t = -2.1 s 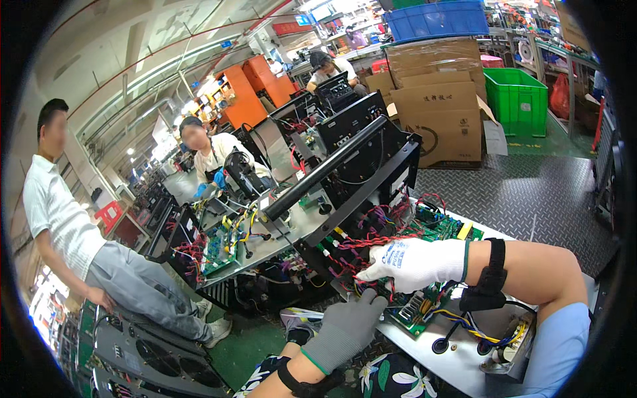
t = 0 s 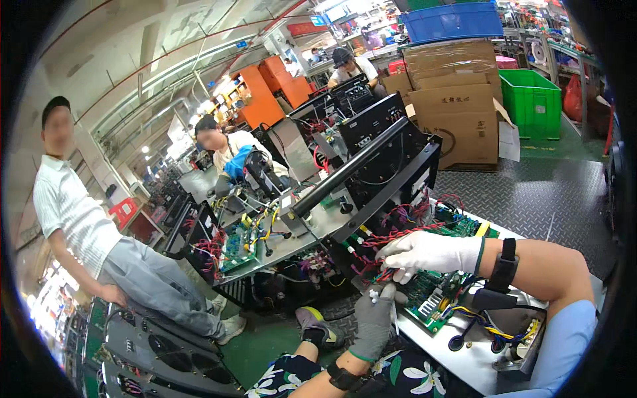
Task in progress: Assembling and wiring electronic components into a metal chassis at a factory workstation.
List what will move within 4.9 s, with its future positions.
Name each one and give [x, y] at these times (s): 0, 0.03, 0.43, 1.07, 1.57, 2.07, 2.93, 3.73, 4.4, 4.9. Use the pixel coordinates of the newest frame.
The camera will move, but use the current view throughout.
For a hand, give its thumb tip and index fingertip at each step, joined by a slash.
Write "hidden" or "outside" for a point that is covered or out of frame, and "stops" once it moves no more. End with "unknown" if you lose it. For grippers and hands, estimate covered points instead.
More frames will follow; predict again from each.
bunch of white zip ties: [374, 296] [372, 295] [379, 289] [360, 294] [341, 302] [355, 296] [361, 289] [231, 266] hidden hidden
white zip tie: [383, 280] [381, 279] [385, 277] [375, 279] [355, 276] [375, 273] [378, 279] [366, 290] stops
red and black wire bundle: [376, 255] [374, 255] [380, 251] [375, 247] [366, 250] [378, 248] [382, 243] [382, 240] [389, 247] [389, 247]
left hand: [391, 286]/[399, 296] [390, 286]/[398, 296] [394, 282]/[401, 287] [380, 286]/[382, 280] [361, 288]/[370, 289] [375, 287]/[383, 289] [383, 278]/[378, 275] [216, 240]/[224, 230] [393, 310]/[391, 301] [397, 317]/[403, 314]
right hand: [389, 259]/[379, 257] [388, 257]/[379, 258] [390, 265]/[387, 267] [384, 274]/[374, 270] [377, 275]/[363, 269] [385, 274]/[371, 267] [392, 276]/[380, 273] [389, 277]/[380, 262] [391, 299]/[373, 290] [391, 308]/[386, 298]

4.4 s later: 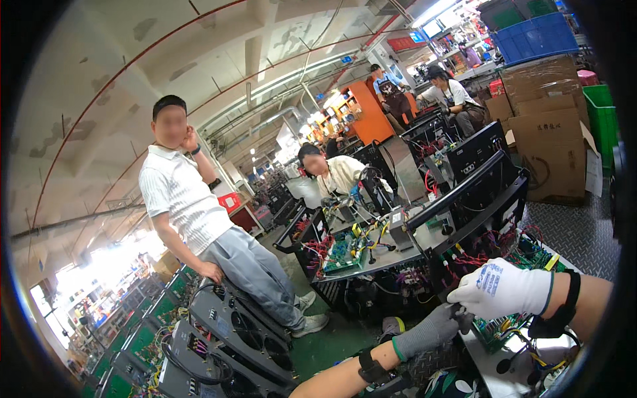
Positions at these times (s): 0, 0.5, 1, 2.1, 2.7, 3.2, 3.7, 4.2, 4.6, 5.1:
bunch of white zip ties: hidden hidden [358, 294] [459, 303] [469, 289] [473, 285] [483, 279] [479, 254] [475, 258] [468, 264]
white zip tie: hidden hidden [460, 270] [476, 289] [482, 274] [482, 257] hidden hidden hidden [484, 249]
red and black wire bundle: [473, 263] [473, 263] [473, 263] [473, 263] [479, 259] [479, 262] [477, 263] [478, 258] [479, 253] [480, 246]
left hand: [465, 325]/[466, 318] [467, 328]/[472, 328] [395, 279]/[397, 265] [467, 304]/[470, 291] [482, 285]/[483, 275] [483, 277]/[482, 272] [481, 280]/[478, 274] [479, 257]/[474, 252] [488, 262]/[489, 256] [485, 261]/[482, 264]
right hand: [466, 309]/[455, 299] [465, 316]/[463, 307] [484, 237]/[479, 233] [477, 277]/[479, 272] [488, 262]/[486, 253] [494, 232]/[497, 237] [492, 256]/[490, 254] [491, 243]/[492, 240] [503, 250]/[501, 249] [491, 243]/[486, 245]

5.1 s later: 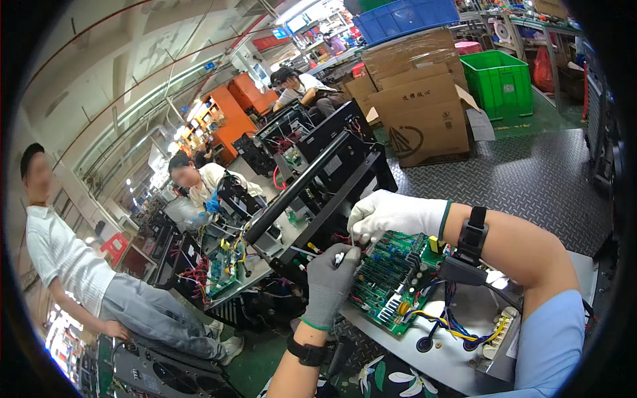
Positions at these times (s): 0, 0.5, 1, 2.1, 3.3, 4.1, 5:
bunch of white zip ties: [338, 259] [340, 260] [340, 257] [323, 261] [281, 300] [362, 258] [361, 235]
white zip tie: [351, 239] [354, 242] [355, 243] hidden hidden [342, 207] [342, 207]
white zip tie: hidden hidden hidden hidden [313, 264] [372, 245] hidden
red and black wire bundle: [341, 240] [344, 240] [342, 239] [350, 254] [350, 254] [344, 243] [361, 225]
left hand: [356, 251]/[355, 253] [358, 252]/[357, 255] [355, 249]/[354, 251] [343, 250]/[329, 239] [304, 279]/[306, 273] [369, 259]/[368, 248] [367, 236]/[362, 223]
right hand: [357, 231]/[354, 233] [357, 235]/[354, 234] [357, 241]/[359, 241] [334, 232]/[326, 231] [327, 235]/[319, 231] [378, 219]/[371, 213] [383, 220]/[375, 214]

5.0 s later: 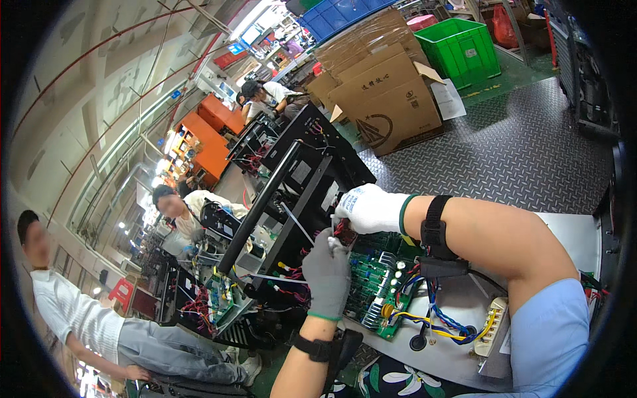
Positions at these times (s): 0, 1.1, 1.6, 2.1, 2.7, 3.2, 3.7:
bunch of white zip ties: [333, 243] [339, 254] [356, 267] [357, 257] [362, 259] [360, 261] [335, 291]
white zip tie: hidden [341, 234] [345, 234] [345, 231] [339, 242] [336, 237] [325, 224]
red and black wire bundle: [336, 231] [321, 249] [322, 246] [323, 245] [319, 248] [317, 253] [301, 265]
left hand: [339, 243]/[333, 230] [346, 249]/[344, 242] [351, 245]/[356, 251] [351, 235]/[357, 240] [352, 237]/[355, 238] [355, 242]/[349, 248] [337, 230]/[331, 230]
right hand: [356, 222]/[348, 217] [354, 222]/[341, 220] [350, 219]/[343, 217] [354, 226]/[350, 220] [343, 231]/[338, 221] [338, 227]/[339, 220] [335, 215]/[338, 212]

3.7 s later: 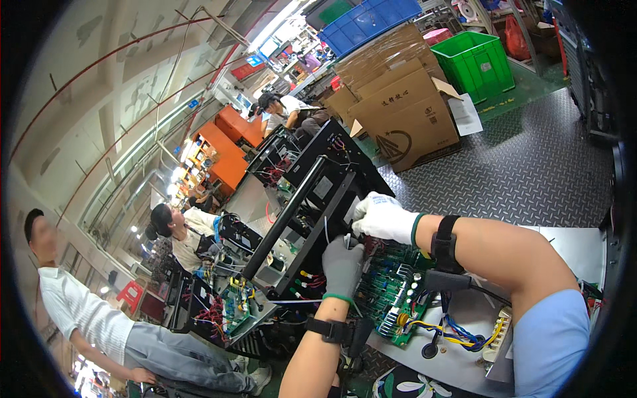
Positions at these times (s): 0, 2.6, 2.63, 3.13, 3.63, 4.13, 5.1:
bunch of white zip ties: [355, 304] [251, 353] [252, 360] outside outside outside [229, 329]
white zip tie: [348, 239] [370, 251] stops
red and black wire bundle: [323, 279] [349, 265] stops
left hand: [360, 245]/[354, 245] [212, 315]/[236, 302] [209, 331]/[230, 318] [218, 386]/[234, 379] outside outside [235, 318]/[234, 307]
right hand: [358, 231]/[361, 228] [386, 235]/[384, 232] [383, 229]/[380, 225] [383, 210]/[385, 203] outside outside unknown

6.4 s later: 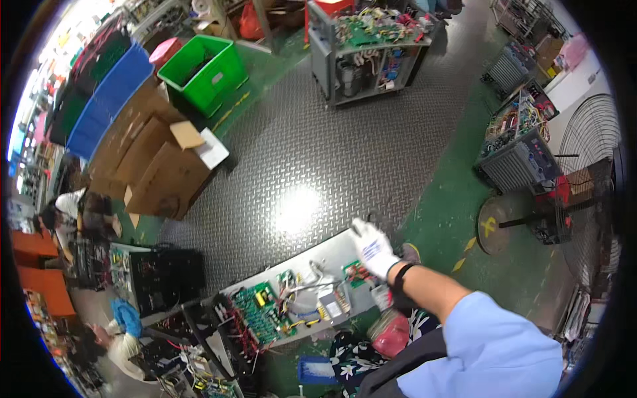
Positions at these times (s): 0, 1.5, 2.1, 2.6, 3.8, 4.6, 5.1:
bunch of white zip ties: hidden [366, 215] [271, 247] [280, 238] hidden hidden hidden
left hand: outside [369, 209]/[368, 217] [269, 245]/[272, 250] [278, 237]/[281, 236] [238, 280]/[239, 282] [231, 273]/[232, 283] [237, 277]/[235, 283]
right hand: [359, 244]/[354, 234] [346, 66]/[340, 71] [227, 224]/[232, 217] [249, 281]/[250, 283] [232, 279]/[234, 291] [224, 275]/[225, 277] [224, 272]/[225, 275]

